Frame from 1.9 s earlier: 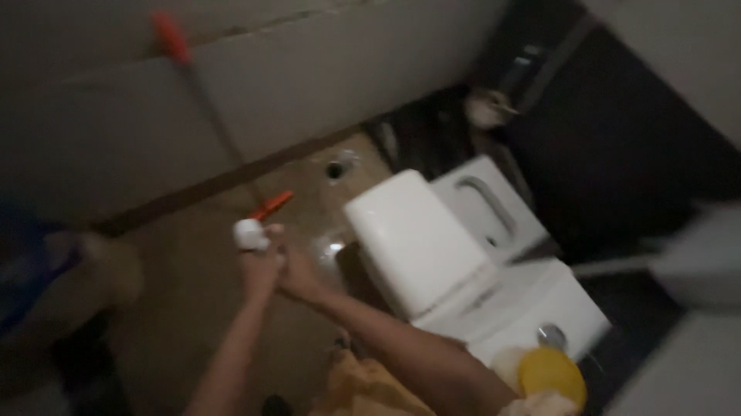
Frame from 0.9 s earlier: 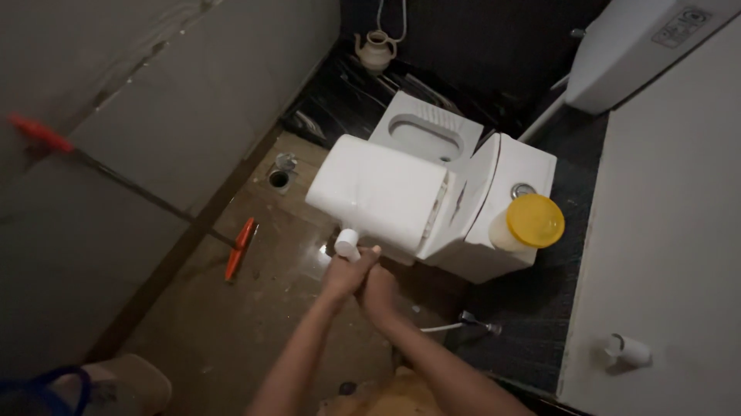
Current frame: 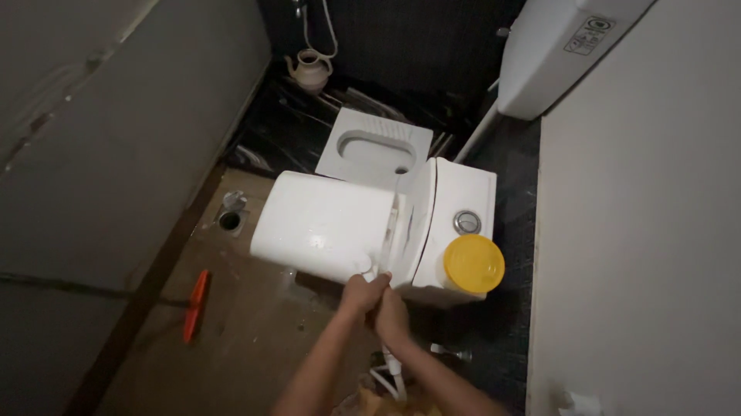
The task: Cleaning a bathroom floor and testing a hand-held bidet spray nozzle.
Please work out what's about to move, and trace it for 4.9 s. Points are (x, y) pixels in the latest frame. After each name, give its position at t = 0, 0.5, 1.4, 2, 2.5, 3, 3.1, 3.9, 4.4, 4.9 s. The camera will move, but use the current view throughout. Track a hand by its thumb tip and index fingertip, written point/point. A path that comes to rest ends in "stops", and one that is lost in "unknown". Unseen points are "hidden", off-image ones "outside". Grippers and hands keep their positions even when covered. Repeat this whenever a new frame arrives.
white hand-held bidet sprayer with hose: (368, 273) (361, 254) (336, 179) (345, 137) (291, 115) (327, 161) (329, 162) (350, 171) (379, 171) (360, 167)
left hand: (388, 275)/(380, 288) (380, 255)/(376, 267) (354, 186)/(350, 183) (362, 142)/(351, 141) (317, 119)/(313, 132) (346, 165)/(336, 180) (347, 166)/(334, 182) (371, 166)/(367, 179) (396, 172)/(386, 183) (374, 166)/(368, 180)
right hand: (373, 294)/(375, 294) (364, 273)/(365, 267) (329, 194)/(349, 185) (336, 170)/(343, 169) (298, 142)/(294, 131) (323, 182)/(330, 186) (323, 182)/(333, 189) (354, 192)/(363, 186) (379, 193)/(385, 194) (364, 181)/(370, 189)

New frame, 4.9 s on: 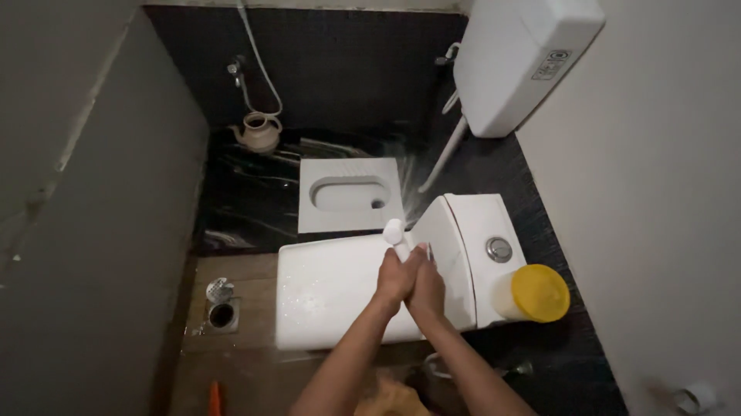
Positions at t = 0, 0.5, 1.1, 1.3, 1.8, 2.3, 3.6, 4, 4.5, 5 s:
white hand-held bidet sprayer with hose: (399, 245) (369, 254) (366, 262) (376, 261) (434, 250) (374, 261) (429, 252) (440, 251) (460, 246) (463, 245)
left hand: (424, 245)/(410, 256) (388, 254)/(373, 262) (386, 258)/(368, 269) (396, 255)/(380, 268) (456, 248)/(431, 260) (395, 253)/(379, 269) (454, 250)/(431, 255) (466, 250)/(441, 254) (490, 247)/(469, 241) (493, 246)/(471, 240)
right hand: (409, 259)/(413, 262) (372, 273)/(381, 268) (372, 278)/(377, 276) (383, 279)/(389, 272) (435, 272)/(442, 267) (383, 279)/(387, 274) (424, 273)/(432, 261) (432, 271)/(439, 260) (453, 262)/(461, 255) (455, 262)/(463, 254)

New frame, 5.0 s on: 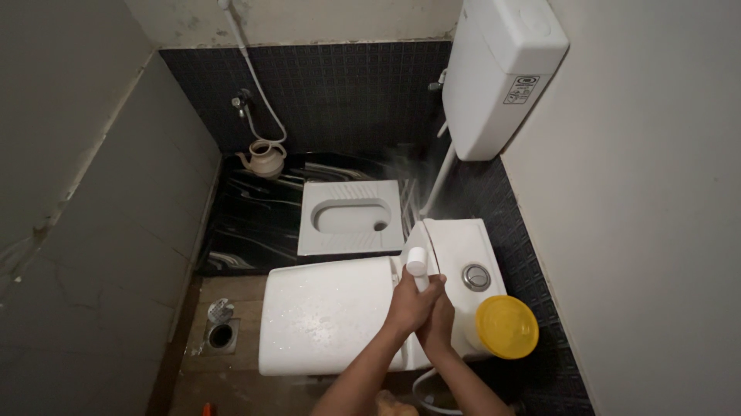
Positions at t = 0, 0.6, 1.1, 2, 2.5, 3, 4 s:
white hand-held bidet sprayer with hose: (419, 275) (414, 273) (371, 270) (307, 283) (320, 285) (308, 285) (305, 296)
left hand: (442, 278)/(425, 270) (436, 278)/(414, 270) (393, 272)/(374, 270) (333, 272)/(323, 278) (342, 274)/(339, 282) (330, 276)/(322, 279) (319, 300)/(317, 299)
right hand: (415, 291)/(424, 283) (408, 289)/(419, 280) (372, 286)/(378, 279) (323, 299)/(324, 288) (334, 302)/(337, 297) (314, 295)/(312, 275) (308, 307)/(317, 290)

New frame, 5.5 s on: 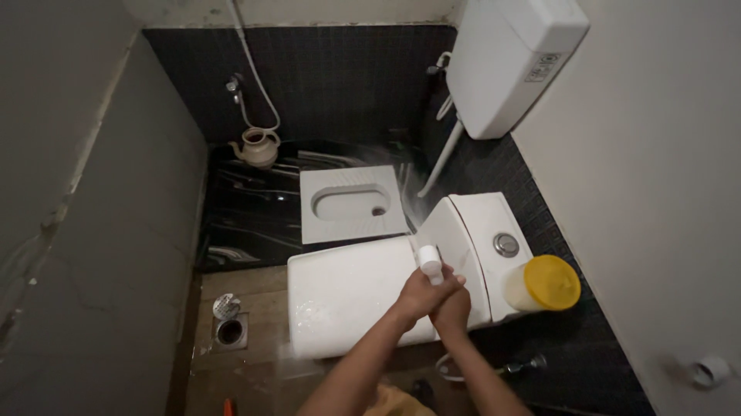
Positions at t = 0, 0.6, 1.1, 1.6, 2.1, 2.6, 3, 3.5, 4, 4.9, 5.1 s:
white hand-held bidet sprayer with hose: (433, 270) (442, 251) (472, 257) (450, 271) (488, 264) (491, 264) (453, 254) (384, 249) (319, 286) (255, 353) (252, 368)
left hand: (462, 280)/(452, 276) (476, 251)/(459, 254) (508, 258)/(492, 262) (483, 268)/(470, 272) (524, 266)/(508, 269) (536, 265)/(521, 270) (493, 255)/(482, 258) (409, 241)/(411, 248) (330, 263)/(333, 270) (257, 329)/(271, 346) (251, 346)/(267, 354)
right hand: (432, 282)/(437, 267) (443, 266)/(444, 251) (470, 274)/(467, 260) (451, 286)/(447, 272) (482, 279)/(483, 270) (473, 262)/(459, 271) (448, 266)/(445, 252) (397, 289)/(405, 252) (406, 279)/(411, 256) (413, 275)/(412, 263) (411, 277)/(411, 266)

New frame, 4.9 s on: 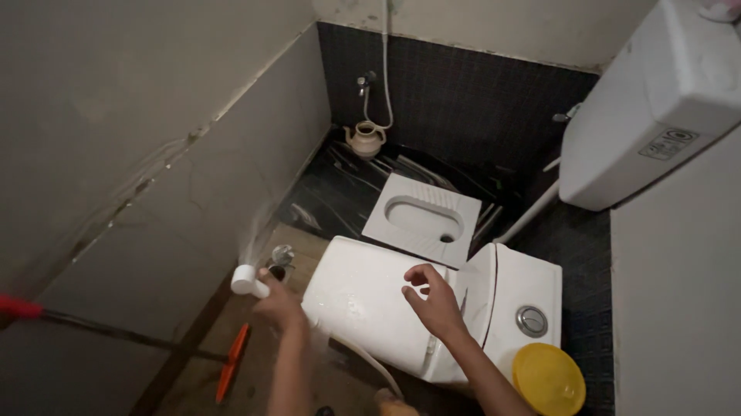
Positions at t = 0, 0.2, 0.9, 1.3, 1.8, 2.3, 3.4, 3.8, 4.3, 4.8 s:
white hand-held bidet sprayer with hose: (259, 289) (248, 296) (299, 270) (306, 261) (285, 276) (274, 292) outside outside outside outside
left hand: (268, 271)/(275, 291) (254, 278)/(266, 294) (310, 255)/(318, 267) (317, 250)/(324, 265) (302, 259)/(311, 277) (297, 284)/(303, 299) outside outside outside outside
right hand: (404, 289)/(409, 279) (401, 289)/(406, 280) (403, 292)/(409, 281) (399, 308)/(400, 264) (335, 344)/(328, 276) (286, 347)/(303, 290) outside outside outside outside

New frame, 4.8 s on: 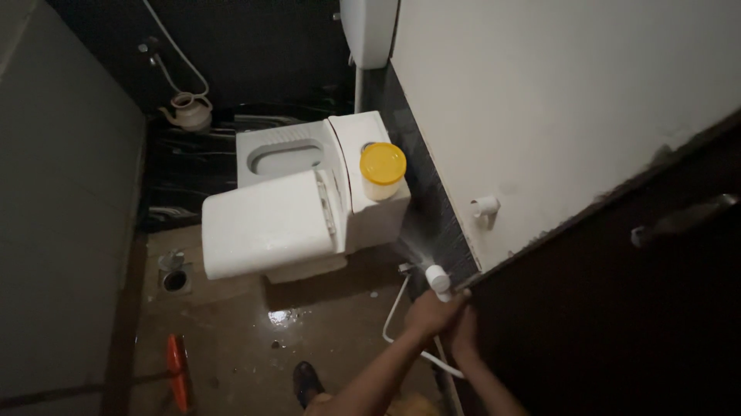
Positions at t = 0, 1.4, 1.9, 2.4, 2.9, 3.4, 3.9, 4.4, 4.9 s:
white hand-held bidet sprayer with hose: (442, 289) (340, 302) (260, 337) (226, 346) (212, 352) (224, 356) (228, 337) (233, 313) (173, 373)
left hand: (466, 292)/(450, 303) (356, 310)/(364, 321) (279, 341)/(283, 340) (234, 361)/(248, 361) (225, 371)/(236, 361) (236, 373)/(248, 367) (243, 358)/(258, 353) (250, 325)/(259, 325) (170, 361)/(190, 362)
right hand: (442, 304)/(443, 299) (351, 307)/(351, 304) (260, 354)/(272, 344) (238, 361)/(245, 347) (221, 370)/(218, 348) (231, 373)/(239, 359) (243, 354)/(247, 337) (248, 327)/(251, 316) (197, 375)/(207, 360)

